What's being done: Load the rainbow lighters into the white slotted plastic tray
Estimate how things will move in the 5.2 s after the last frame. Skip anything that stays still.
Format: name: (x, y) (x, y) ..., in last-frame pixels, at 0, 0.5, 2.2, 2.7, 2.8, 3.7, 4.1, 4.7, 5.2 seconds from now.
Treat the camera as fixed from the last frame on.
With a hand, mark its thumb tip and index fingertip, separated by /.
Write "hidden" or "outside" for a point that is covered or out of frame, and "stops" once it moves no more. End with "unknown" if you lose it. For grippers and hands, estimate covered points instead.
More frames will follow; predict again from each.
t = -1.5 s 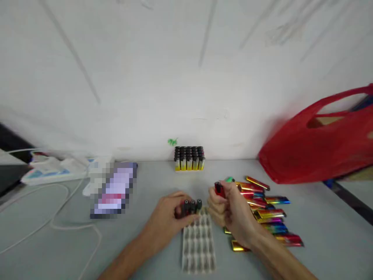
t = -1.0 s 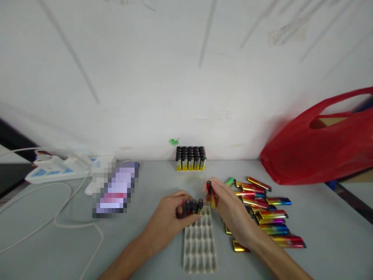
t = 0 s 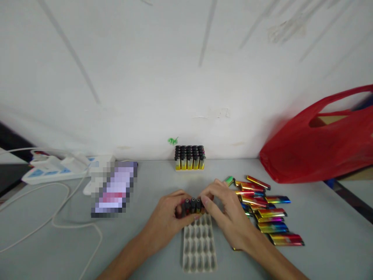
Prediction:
green and gold lighter: (228, 181) (225, 184) hidden hidden hidden (194, 229) (220, 187) (229, 186) (224, 187)
left hand: (199, 214)/(193, 214) (198, 214)/(195, 213) (200, 214)/(198, 211) (198, 216)/(199, 211) (200, 215)/(199, 211) (200, 215)/(200, 207) (200, 217)/(199, 208) (200, 214)/(196, 210) (200, 214)/(196, 210)
right hand: (202, 196)/(202, 209) (221, 185)/(226, 183) unknown

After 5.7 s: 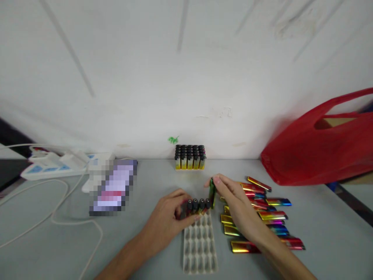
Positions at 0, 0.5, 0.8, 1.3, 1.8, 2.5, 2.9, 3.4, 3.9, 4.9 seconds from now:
white slotted plastic tray: (200, 243) (200, 243) (200, 243) (201, 241) (199, 234) (202, 232) stops
green and gold lighter: (212, 194) (207, 205) (204, 196) stops
orange and gold lighter: (259, 184) (259, 184) (259, 184) (259, 185) (248, 181) (228, 175) (229, 177) (230, 179) (232, 182) (225, 187)
left hand: (200, 216)/(195, 211) (200, 216)/(195, 212) (199, 217)/(194, 212) (198, 213)/(192, 210) (197, 208)/(193, 203) (195, 208)/(193, 202) (196, 208)/(192, 203) (197, 208)/(192, 203) (195, 211)/(194, 202) (195, 212)/(196, 202)
right hand: (215, 178)/(207, 190) (204, 192)/(208, 206) (215, 182)/(212, 198) (258, 176)/(258, 179) unknown

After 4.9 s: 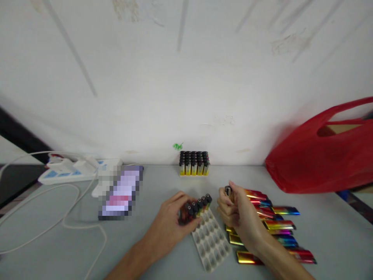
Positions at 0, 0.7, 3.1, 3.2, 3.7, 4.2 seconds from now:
orange and gold lighter: (229, 194) (226, 199) (246, 194) (247, 192) (237, 196) (234, 199)
left hand: (200, 219)/(201, 209) (204, 233)/(197, 189) (215, 248)/(207, 270) (185, 207)/(187, 221) (203, 224)/(199, 189) (205, 259)/(205, 191)
right hand: (225, 182)/(231, 206) (224, 184)/(219, 206) (243, 178)/(238, 200) (244, 178)/(241, 202) (233, 186)/(242, 211) (230, 187)/(238, 211)

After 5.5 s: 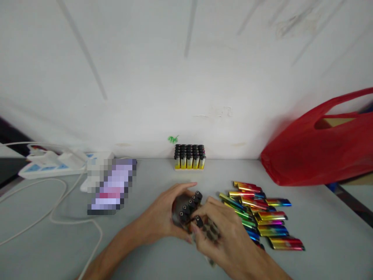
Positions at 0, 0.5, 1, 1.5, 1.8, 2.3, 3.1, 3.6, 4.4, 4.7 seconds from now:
orange and gold lighter: (198, 222) (190, 222) (189, 206) stops
blue and gold lighter: (233, 202) (233, 202) (227, 199) (218, 187) (223, 174) (226, 185) (226, 196) (226, 194) (230, 193) (226, 192)
left hand: (197, 243)/(197, 185) (196, 243)/(198, 189) (200, 246)/(200, 190) (202, 229)/(194, 181) (198, 222)/(194, 182) (197, 213)/(194, 182) stops
right hand: (197, 228)/(195, 231) (190, 234)/(188, 224) (223, 196)/(225, 198) (224, 177)/(227, 182) (228, 177)/(221, 174) (222, 178)/(216, 189) (220, 185)/(228, 207) (223, 180)/(228, 205) (226, 183)/(231, 205) (227, 177)/(219, 193)

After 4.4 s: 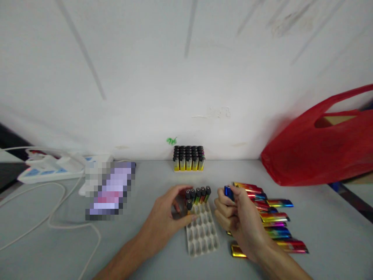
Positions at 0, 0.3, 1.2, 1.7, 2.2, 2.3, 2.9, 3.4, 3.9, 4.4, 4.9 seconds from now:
blue and gold lighter: (230, 194) (226, 194) (195, 208) stops
red and gold lighter: (249, 188) (249, 188) (249, 188) (248, 188) (248, 187) (248, 187) (247, 177) (244, 172) (239, 176) (242, 181) (241, 185)
right hand: (225, 185)/(231, 207) (226, 178)/(219, 194) (201, 216)/(191, 205) (232, 186)/(227, 184) (238, 187)/(243, 189) (240, 190)/(242, 189) (242, 180)/(242, 183) (242, 165)/(244, 175) (239, 168)/(230, 179) (242, 168)/(244, 192) (235, 176)/(244, 196)

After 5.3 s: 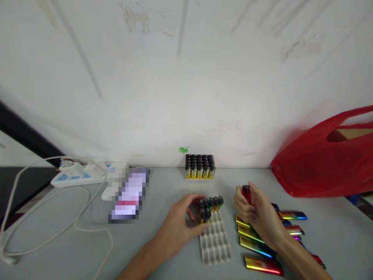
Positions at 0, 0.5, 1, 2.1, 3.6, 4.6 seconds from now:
red and gold lighter: (247, 195) (237, 208) (216, 219) (214, 214) stops
red and gold lighter: (255, 197) (255, 197) (255, 197) (253, 196) (247, 194) (242, 200)
right hand: (243, 182)/(247, 205) (235, 196)/(229, 201) (220, 226)/(213, 216) (249, 197)/(251, 198) (245, 186)/(248, 208) (242, 189)/(235, 206)

